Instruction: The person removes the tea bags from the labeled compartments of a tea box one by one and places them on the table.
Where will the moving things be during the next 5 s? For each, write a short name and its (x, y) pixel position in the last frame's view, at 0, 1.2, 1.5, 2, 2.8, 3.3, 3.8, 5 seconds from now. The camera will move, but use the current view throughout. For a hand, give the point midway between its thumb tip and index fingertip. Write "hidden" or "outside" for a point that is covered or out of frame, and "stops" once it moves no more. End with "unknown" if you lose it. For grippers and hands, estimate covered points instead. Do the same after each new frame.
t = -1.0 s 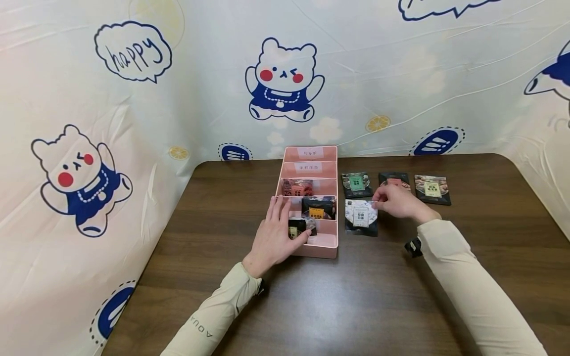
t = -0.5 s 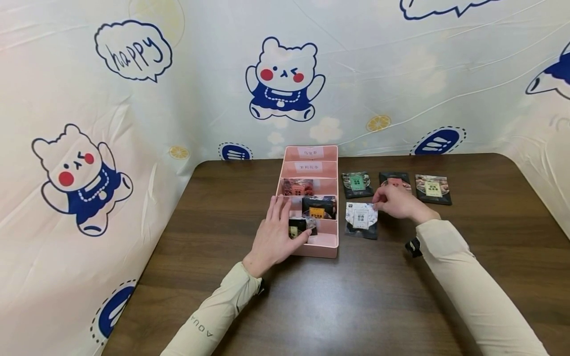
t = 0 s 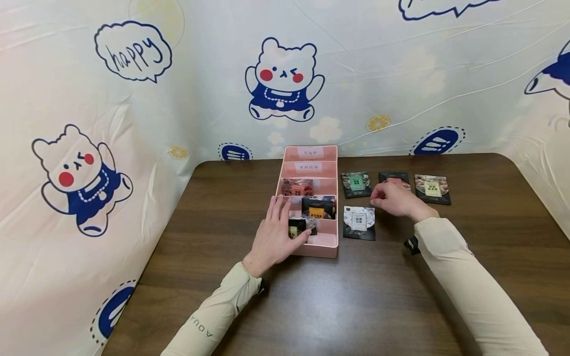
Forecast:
red tea bag: (297, 188) (297, 188) (297, 188) (297, 188) (295, 187) (295, 186) (305, 187) (347, 173)
right hand: (364, 202) (310, 181) (303, 183) (300, 183) (295, 191) (297, 191) (307, 182) (355, 161)

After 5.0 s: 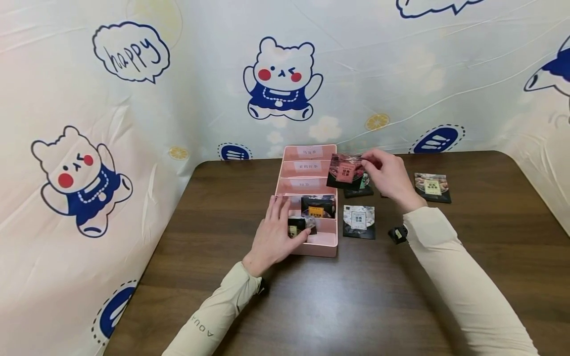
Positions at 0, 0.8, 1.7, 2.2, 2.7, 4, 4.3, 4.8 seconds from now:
red tea bag: (346, 172) (391, 201) (404, 218) (401, 223) stops
right hand: (354, 160) (397, 190) (409, 206) (408, 205) (368, 187) (316, 211) stops

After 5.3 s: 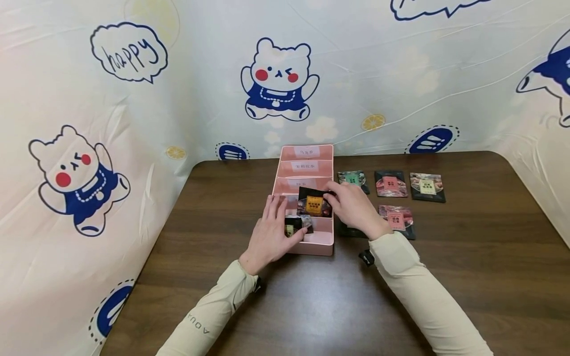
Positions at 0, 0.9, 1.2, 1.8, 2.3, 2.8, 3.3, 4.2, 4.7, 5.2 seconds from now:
orange-label dark tea bag: (314, 203) (351, 189) (391, 190) (431, 207) (444, 219) (440, 221) (438, 225) stops
right hand: (315, 194) (356, 177) (396, 175) (434, 190) (444, 202) (441, 204) (445, 207) (401, 195) (347, 193) (315, 195)

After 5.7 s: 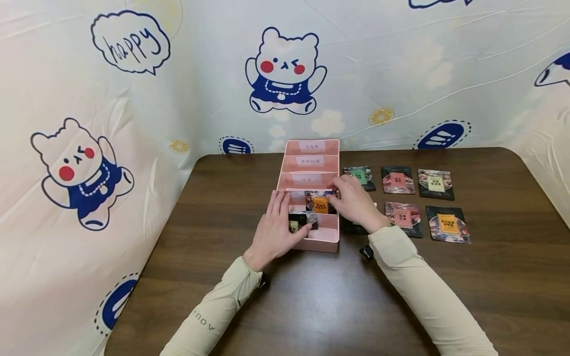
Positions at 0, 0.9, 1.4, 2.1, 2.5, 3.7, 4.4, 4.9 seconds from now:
orange-label dark tea bag: (321, 204) (319, 206) (319, 205) (319, 204) (320, 199) (331, 192) (355, 196) (363, 202)
right hand: (319, 193) (316, 206) (316, 206) (318, 199) (319, 191) (334, 181) (359, 185) (367, 192)

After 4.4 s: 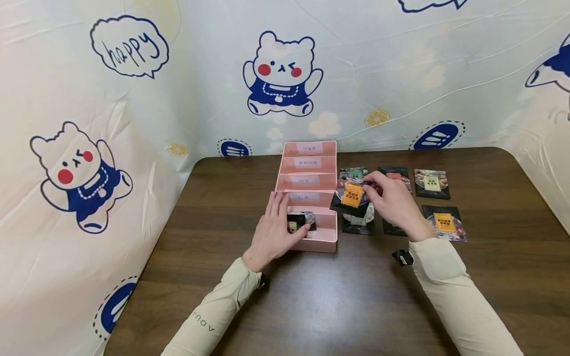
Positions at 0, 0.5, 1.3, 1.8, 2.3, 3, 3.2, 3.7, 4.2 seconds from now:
orange-label dark tea bag: (352, 196) (361, 201) (362, 234) (360, 247) (360, 255) (358, 260) stops
right hand: (356, 184) (365, 192) (362, 222) (360, 236) (360, 243) (356, 229) (345, 222) (311, 214) (303, 213)

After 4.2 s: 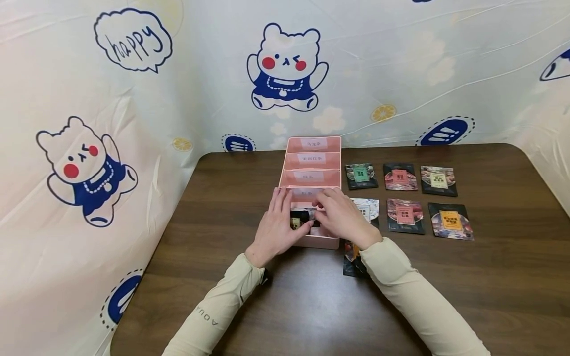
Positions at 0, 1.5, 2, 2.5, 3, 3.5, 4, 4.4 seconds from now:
white tea bag: (312, 214) (318, 211) (324, 201) (333, 199) (354, 201) (379, 210) (400, 226) (410, 240)
right hand: (306, 210) (321, 203) (330, 192) (342, 187) (364, 188) (387, 198) (409, 214) (418, 227)

